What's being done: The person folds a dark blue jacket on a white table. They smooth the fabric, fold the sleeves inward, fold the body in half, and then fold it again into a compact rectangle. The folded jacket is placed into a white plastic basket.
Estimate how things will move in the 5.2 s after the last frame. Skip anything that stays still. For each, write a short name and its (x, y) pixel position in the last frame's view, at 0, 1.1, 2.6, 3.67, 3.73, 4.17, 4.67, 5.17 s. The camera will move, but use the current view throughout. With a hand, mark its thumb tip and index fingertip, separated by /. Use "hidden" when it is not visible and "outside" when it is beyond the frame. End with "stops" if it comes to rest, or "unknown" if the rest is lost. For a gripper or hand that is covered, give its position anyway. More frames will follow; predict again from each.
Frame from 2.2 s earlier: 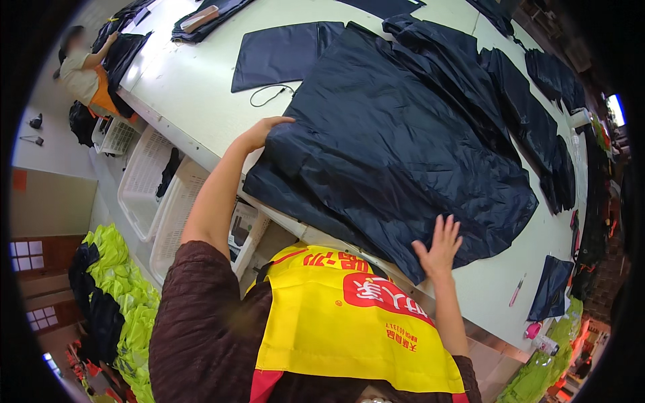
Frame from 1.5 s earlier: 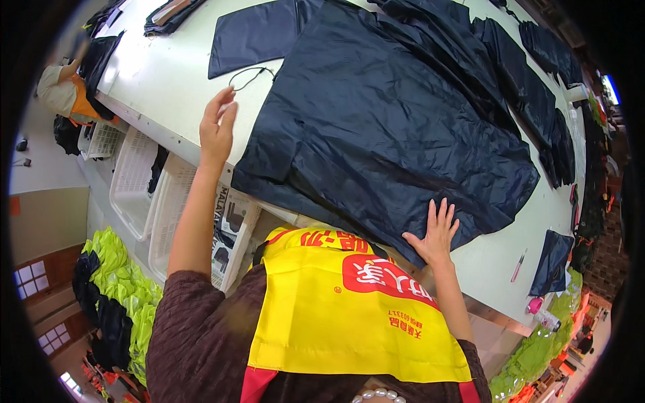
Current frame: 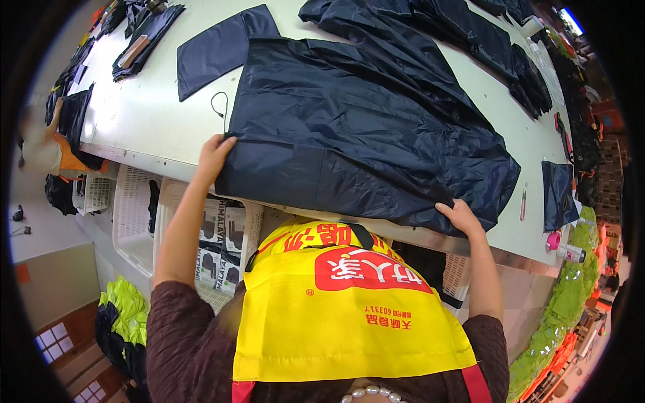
dark blue jacket: (363, 136) (372, 142) (388, 120) (388, 122) (378, 139) (384, 91) (387, 81) (358, 119)
left hand: (231, 139)/(228, 146) (298, 201)/(291, 171) (348, 29)/(338, 32) (255, 84)/(257, 87) (265, 76)/(263, 80) outside unknown
right hand: (441, 202)/(445, 207) (396, 237)/(415, 212) (479, 98)/(484, 104) (459, 129)/(466, 124) (453, 112)/(461, 100) (472, 45)/(473, 46) (431, 90)/(435, 85) (498, 140)/(487, 131)

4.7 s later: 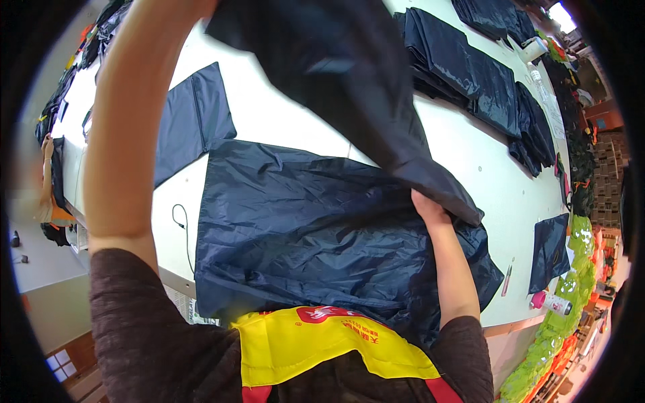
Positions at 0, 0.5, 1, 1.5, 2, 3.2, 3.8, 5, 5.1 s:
dark blue jacket: (348, 227) (329, 231) (330, 231) (331, 231) (330, 235) (365, 243) (368, 246) (383, 250) (387, 245)
right hand: (415, 176)/(421, 166) (488, 231)/(477, 219) (466, 244)/(473, 258) (447, 224)/(459, 206) (449, 221)/(448, 211) (508, 226)/(514, 228) (466, 229)/(485, 215) (263, 282)/(265, 256) (269, 293)/(276, 277)

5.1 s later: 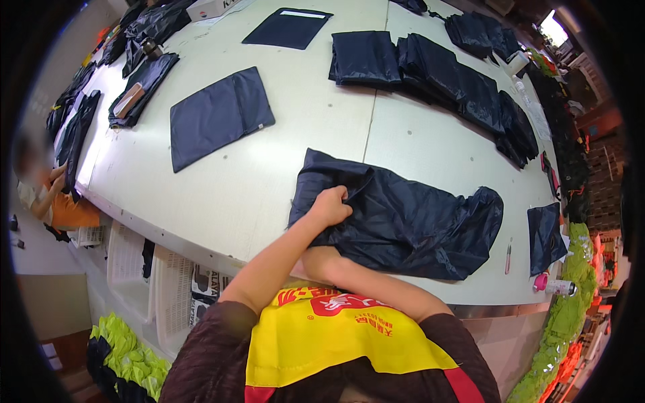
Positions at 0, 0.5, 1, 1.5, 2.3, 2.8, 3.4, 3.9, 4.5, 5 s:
dark blue jacket: (398, 220) (400, 218) (365, 218) (378, 218) (425, 229) (421, 232) (378, 202) (367, 199) (340, 195) (342, 216)
folded dark blue garment: (364, 56) (364, 56) (364, 58) (369, 89) (355, 206) (369, 212) (353, 210) hidden hidden hidden
left hand: (346, 208)/(341, 198) (348, 213)/(347, 195) (343, 208)/(331, 178) (344, 205)/(332, 176) (277, 170)/(278, 159) (347, 225)/(349, 196) (361, 218)/(352, 192) (364, 297)/(375, 280) (379, 244)/(388, 219) (331, 276)/(352, 263)
right hand: (294, 264)/(299, 252) (339, 187)/(341, 170) (367, 75)/(362, 93) (395, 102)/(391, 99) (395, 208)/(391, 207) (494, 226)/(491, 227) (391, 176)/(398, 159) (304, 228)/(302, 223) (381, 254)/(380, 243) (365, 210)/(375, 199)

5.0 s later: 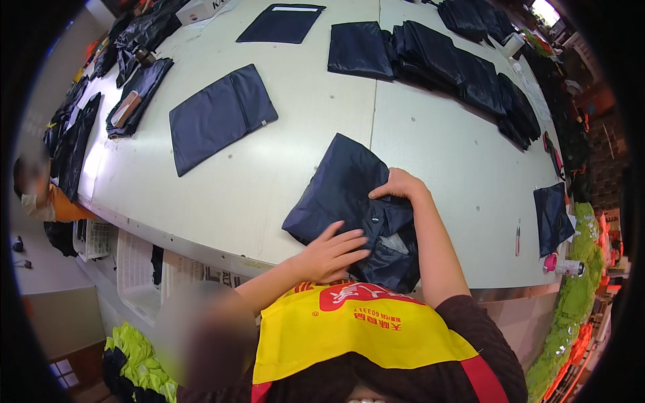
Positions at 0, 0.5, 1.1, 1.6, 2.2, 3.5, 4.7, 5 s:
dark blue jacket: (353, 207) (356, 200) (408, 205) (455, 207) (458, 214) (398, 234) (401, 229) (368, 206)
dark blue zip pouch: (222, 117) (222, 117) (215, 118) (218, 115) (315, 173) (316, 143) (380, 162) (377, 158)
left hand: (346, 268)/(367, 254) (342, 244)/(348, 231) (284, 116)/(273, 104) (270, 126)/(267, 116) (334, 233)/(336, 224) (369, 210)/(376, 206) (364, 257)/(363, 253) (363, 226)/(365, 206)
right hand: (375, 199)/(384, 187) (355, 206)/(379, 187) (408, 221)/(421, 183) (462, 204)/(463, 181) (460, 210)/(460, 184) (369, 217)/(389, 183) (393, 191)/(390, 184) (373, 205)/(379, 187)

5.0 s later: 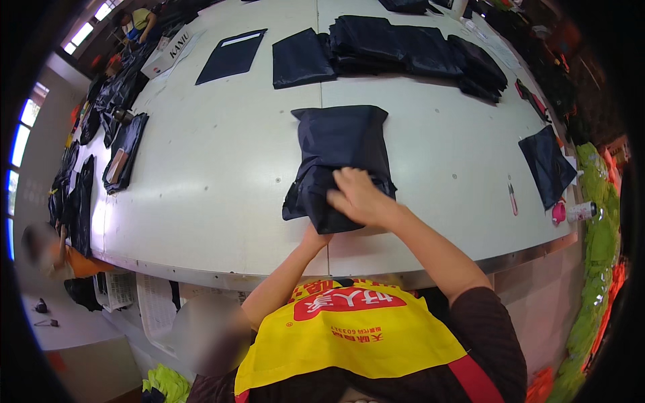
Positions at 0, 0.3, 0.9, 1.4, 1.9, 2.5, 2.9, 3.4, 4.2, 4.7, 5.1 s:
dark blue jacket: (328, 201) (326, 199) (345, 203) (347, 205) (366, 220) (359, 223) (364, 222) (344, 215) (338, 183) (340, 177) (318, 197)
dark blue zip pouch: (341, 156) (340, 154) (342, 157) (344, 151) (353, 143) (350, 144) (349, 156) (359, 166) (363, 161) (368, 160) (359, 165)
left hand: (338, 224)/(335, 204) (332, 224)/(332, 206) (369, 242)/(358, 245) (347, 164)/(348, 153) (370, 178)/(374, 170) (370, 179)/(369, 171) (345, 207)/(346, 171) (321, 195)/(337, 172) (347, 223)/(343, 211) (348, 227)/(345, 216) (334, 236)/(331, 229)
right hand: (330, 200)/(336, 182) (350, 208)/(329, 184) (357, 198)/(341, 189) (355, 182)/(354, 177) (353, 142)/(357, 127) (333, 160)/(338, 140) (358, 191)/(359, 164) (367, 222)/(358, 202) (371, 192)/(361, 170) (368, 194)/(360, 163) (338, 217)/(317, 191)

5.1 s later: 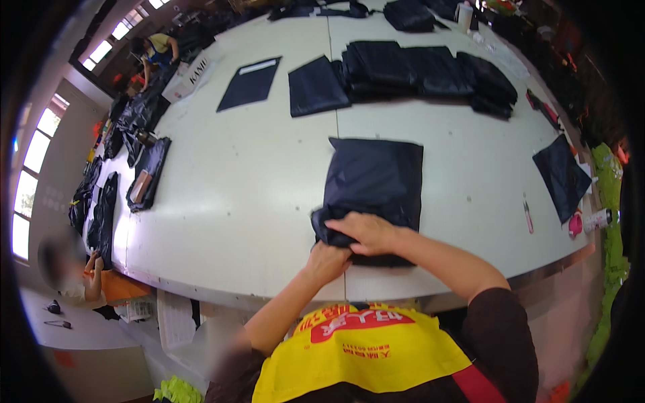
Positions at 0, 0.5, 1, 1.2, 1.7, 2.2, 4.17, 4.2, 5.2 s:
dark blue jacket: (333, 227) (339, 237) (356, 223) (363, 238) (363, 238) (363, 238) hidden hidden hidden
dark blue zip pouch: (373, 193) (372, 196) (374, 200) (376, 206) (375, 206) (380, 206) (373, 214) stops
left hand: (351, 263)/(348, 256) (366, 269)/(361, 260) (407, 251)/(400, 254) (415, 253)/(410, 253) (392, 249)/(391, 247) (347, 259)/(343, 244) (361, 257)/(355, 254) (362, 256)/(356, 252) (369, 250)/(362, 247)
right hand: (353, 245)/(332, 221) (355, 247)/(339, 242) (395, 236)/(387, 230) (397, 244)/(395, 243) (405, 254)/(395, 243) (418, 247)/(414, 246) (373, 238)/(378, 235) (372, 238)/(377, 235) (424, 242)/(427, 249)

